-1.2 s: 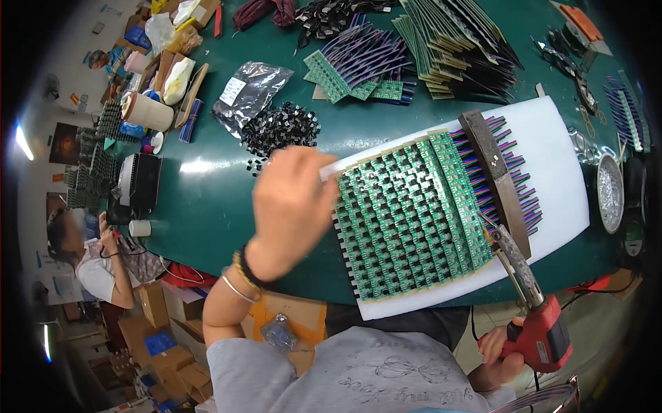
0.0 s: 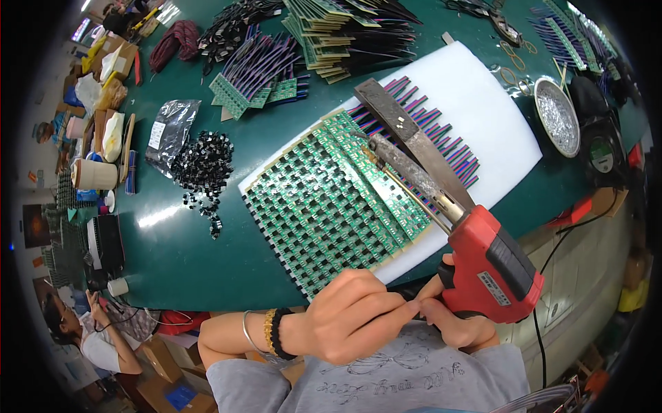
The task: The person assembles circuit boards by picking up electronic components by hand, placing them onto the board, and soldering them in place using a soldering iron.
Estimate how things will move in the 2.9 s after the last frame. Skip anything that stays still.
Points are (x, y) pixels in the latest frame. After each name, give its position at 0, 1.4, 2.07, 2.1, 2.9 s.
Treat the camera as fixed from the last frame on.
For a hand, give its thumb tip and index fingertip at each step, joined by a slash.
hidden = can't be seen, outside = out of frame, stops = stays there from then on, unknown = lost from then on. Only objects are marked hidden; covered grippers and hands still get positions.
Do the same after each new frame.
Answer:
red and black soldering gun: (478, 248) (494, 319) (516, 292) (517, 288) (507, 266)
left hand: (391, 316)/(412, 302) (368, 236)/(373, 232) (383, 237)/(379, 234) (368, 232)/(364, 228) (229, 179)/(227, 174)
right hand: (422, 304)/(434, 254) (477, 358)/(468, 337) (514, 352)/(477, 302) (514, 350)/(478, 299) (504, 318)/(483, 265)

